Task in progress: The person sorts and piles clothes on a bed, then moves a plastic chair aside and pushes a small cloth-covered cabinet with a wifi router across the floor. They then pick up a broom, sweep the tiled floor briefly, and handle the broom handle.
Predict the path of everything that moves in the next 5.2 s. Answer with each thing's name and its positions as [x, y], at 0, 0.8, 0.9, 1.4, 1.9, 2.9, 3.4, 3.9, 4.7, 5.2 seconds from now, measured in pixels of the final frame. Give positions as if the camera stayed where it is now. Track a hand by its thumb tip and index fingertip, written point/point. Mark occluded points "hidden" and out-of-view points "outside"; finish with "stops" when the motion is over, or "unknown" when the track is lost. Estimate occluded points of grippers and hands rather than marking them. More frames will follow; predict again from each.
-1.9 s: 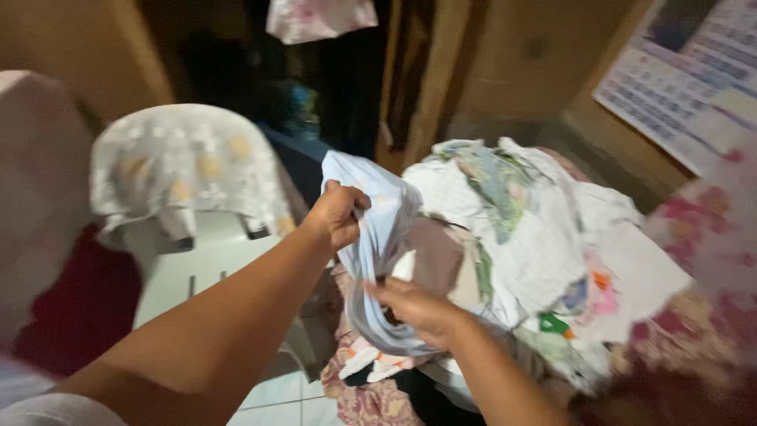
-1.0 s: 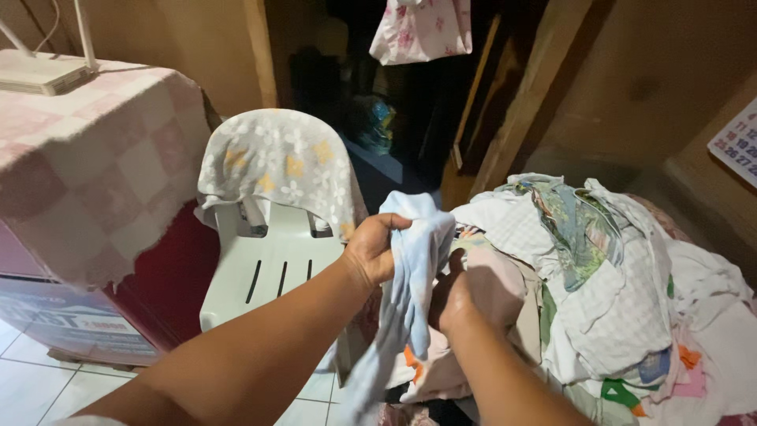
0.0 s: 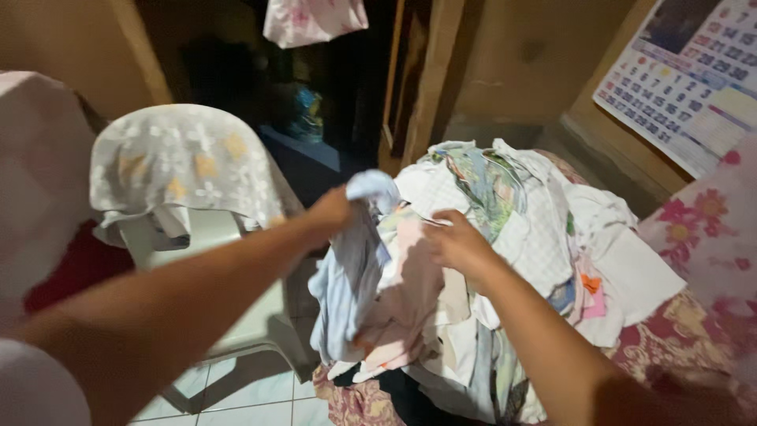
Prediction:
light blue patterned pants: [352, 260] [367, 267] [375, 262] [368, 282] [383, 283] [649, 272] [545, 240] stops
green and blue floral garment: [487, 187] [487, 195] [465, 180] [456, 223] [451, 220] [722, 182] [577, 244] stops
pink garment with orange patch: [405, 296] [405, 296] [405, 296] [405, 296] [405, 296] [405, 296] [405, 296] [405, 296] [432, 295] [441, 324]
beige garment: [453, 302] [453, 302] [453, 302] [453, 302] [453, 302] [453, 302] [455, 285] [471, 290] [504, 291] [521, 328]
left hand: [361, 204]/[372, 200] [396, 206]/[397, 220] [404, 205]/[416, 215] [396, 224]/[411, 234] [433, 237]/[417, 237] [487, 251]/[482, 270] [385, 306]/[384, 315] [378, 338]/[372, 342] [438, 270]/[431, 281] [406, 323]/[416, 334]
right hand: [423, 228]/[428, 219] [505, 217]/[510, 224] [482, 221]/[473, 225] [518, 211]/[509, 212] [473, 214]/[464, 189] [635, 199]/[646, 179] [448, 312]/[451, 287] [502, 306]/[490, 302] [538, 306]/[532, 289] [535, 314]/[543, 297]

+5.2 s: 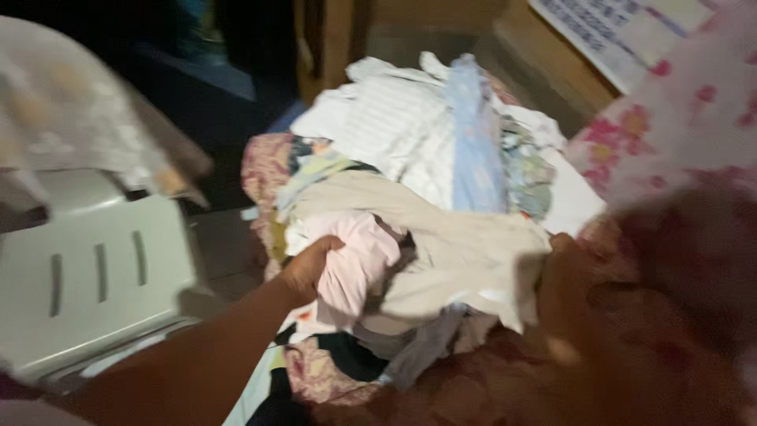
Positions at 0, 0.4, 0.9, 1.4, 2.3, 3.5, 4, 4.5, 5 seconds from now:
pink garment with orange patch: [352, 260] [350, 289] [264, 320] [285, 356] [496, 308] [460, 186] stops
beige garment: [455, 254] [406, 233] [427, 325] [369, 357] [690, 382] [501, 260] stops
white long garment: [323, 316] [323, 316] [323, 316] [323, 316] [323, 316] [323, 316] [314, 293] [411, 342] [603, 425]
left hand: [340, 243]/[352, 253] [337, 262]/[335, 266] [253, 275]/[289, 289] [329, 196]/[358, 203] [630, 187]/[604, 207] [345, 235]/[343, 238] [300, 287]/[297, 282] [398, 294]/[395, 268] [490, 184]/[492, 202]
right hand: [476, 237]/[487, 218] [419, 252]/[458, 211] [519, 213]/[497, 204] [399, 408]/[371, 317] [611, 225]/[705, 187] [412, 201]/[431, 167] [391, 251]/[400, 223] [434, 264]/[468, 243] [544, 231]/[585, 225]

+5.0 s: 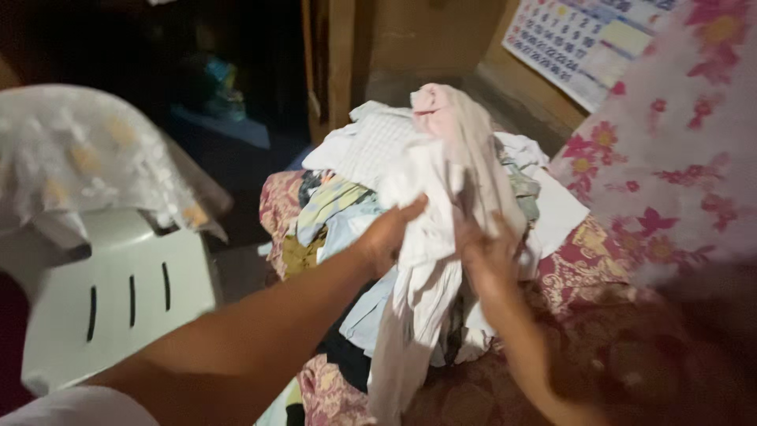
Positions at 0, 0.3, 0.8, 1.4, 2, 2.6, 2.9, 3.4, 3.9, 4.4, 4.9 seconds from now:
white long garment: [423, 243] [476, 255] [549, 212] [524, 161] [522, 230] [555, 164] [509, 196] [513, 160] [516, 192] stops
white and pale blue garment with tan trim: [352, 227] [352, 227] [352, 227] [352, 227] [352, 227] [352, 227] [352, 227] [352, 227] [352, 227] [382, 249] [375, 289]
left hand: [425, 195]/[436, 212] [485, 198]/[474, 207] [517, 177]/[529, 149] [478, 149]/[480, 179] [500, 153]/[521, 184] [548, 164]/[523, 163] [428, 190]/[419, 198] [406, 225]/[394, 220] [358, 270]/[344, 266] [293, 346]/[289, 341] [357, 343]/[325, 298]
right hand: [464, 219]/[499, 216] [488, 264]/[516, 249] [622, 277]/[633, 268] [558, 197]/[541, 198] [528, 306]/[514, 279] [557, 187]/[615, 171] [498, 153]/[557, 131] [471, 192]/[511, 152] [397, 255]/[404, 231] [375, 278]/[384, 270] [413, 267]/[410, 269]

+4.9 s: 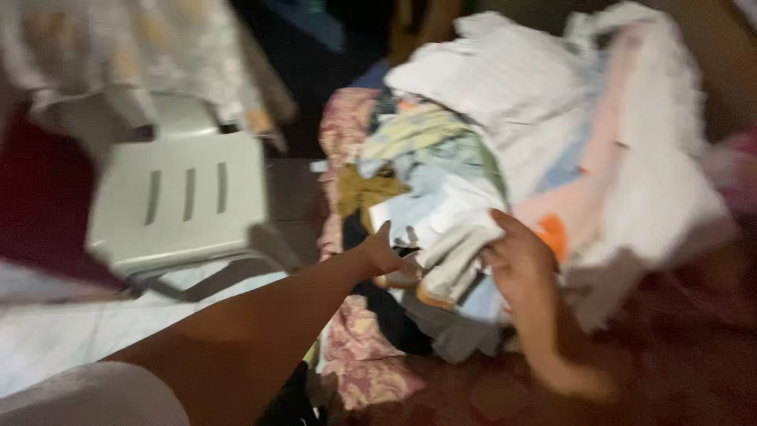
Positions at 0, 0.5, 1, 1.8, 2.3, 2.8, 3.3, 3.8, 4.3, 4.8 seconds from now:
white and pale blue garment with tan trim: [450, 231] [486, 279] [568, 361] outside hidden hidden hidden hidden hidden hidden
dark gray pants: hidden [475, 212] [475, 212] [475, 212] [475, 212] [475, 212] [475, 212] [475, 212] [419, 210] [424, 213]
left hand: [410, 271]/[385, 217] [434, 235]/[443, 240] [447, 162]/[456, 173] [699, 121]/[666, 99] [514, 150]/[502, 147] [410, 232]/[404, 232] [332, 291]/[328, 297] [319, 280]/[322, 285] [318, 279]/[321, 285] [298, 285]/[304, 287]
right hand: [496, 212]/[490, 212] [533, 235]/[518, 228] [532, 325]/[500, 269] outside [583, 159]/[608, 126] [441, 280]/[445, 234] [436, 304]/[435, 277] [438, 294]/[437, 271] [409, 245]/[416, 234] [441, 238]/[448, 236]

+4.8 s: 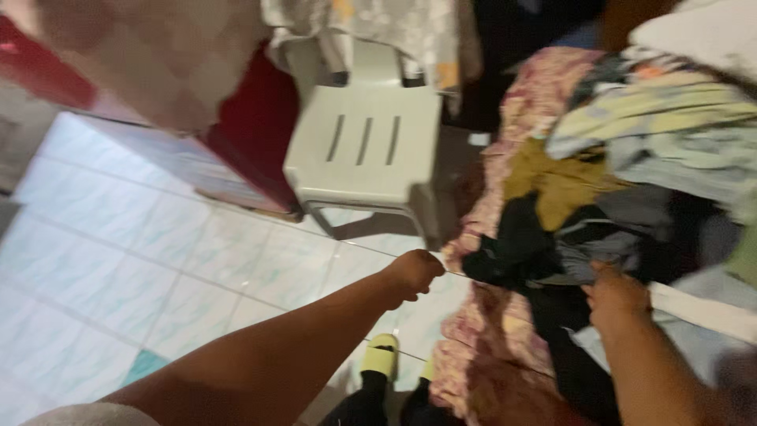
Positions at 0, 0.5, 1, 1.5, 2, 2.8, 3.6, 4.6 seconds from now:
dark gray pants: [603, 237] [618, 263] [736, 288] outside outside [739, 285] outside outside
left hand: [442, 272]/[444, 274] [513, 297]/[502, 282] [628, 302]/[614, 274] [641, 314]/[639, 280] [687, 262]/[710, 179] [598, 249]/[613, 231] outside outside
right hand: [603, 265]/[610, 265] [694, 286]/[687, 288] outside outside outside outside [752, 323]/outside unknown

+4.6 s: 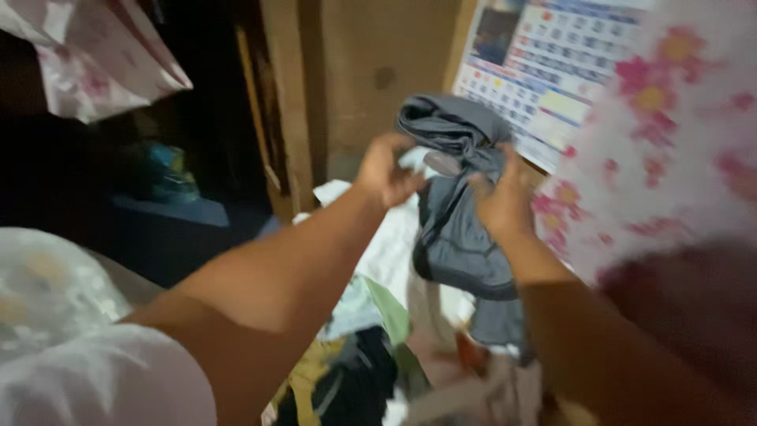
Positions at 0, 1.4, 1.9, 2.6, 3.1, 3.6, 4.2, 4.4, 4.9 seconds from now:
dark gray pants: [464, 207] [448, 221] stops
black garment with gray waistband: [349, 379] [349, 379] [349, 379] [334, 401] [310, 396] [351, 346] [310, 314] [336, 308] [412, 267]
left hand: [407, 140]/[418, 147] [265, 420]/outside outside outside outside/[274, 425] [247, 318]/[248, 306] [325, 265]/[345, 264] [332, 274]/[368, 293] [441, 210]/[436, 217]
right hand: [475, 180]/[499, 148] [336, 425]/[338, 402] outside outside [292, 419]/[277, 397] [386, 356]/[397, 309] [299, 257]/[312, 234] [340, 259]/[361, 227] [405, 278]/[463, 237]

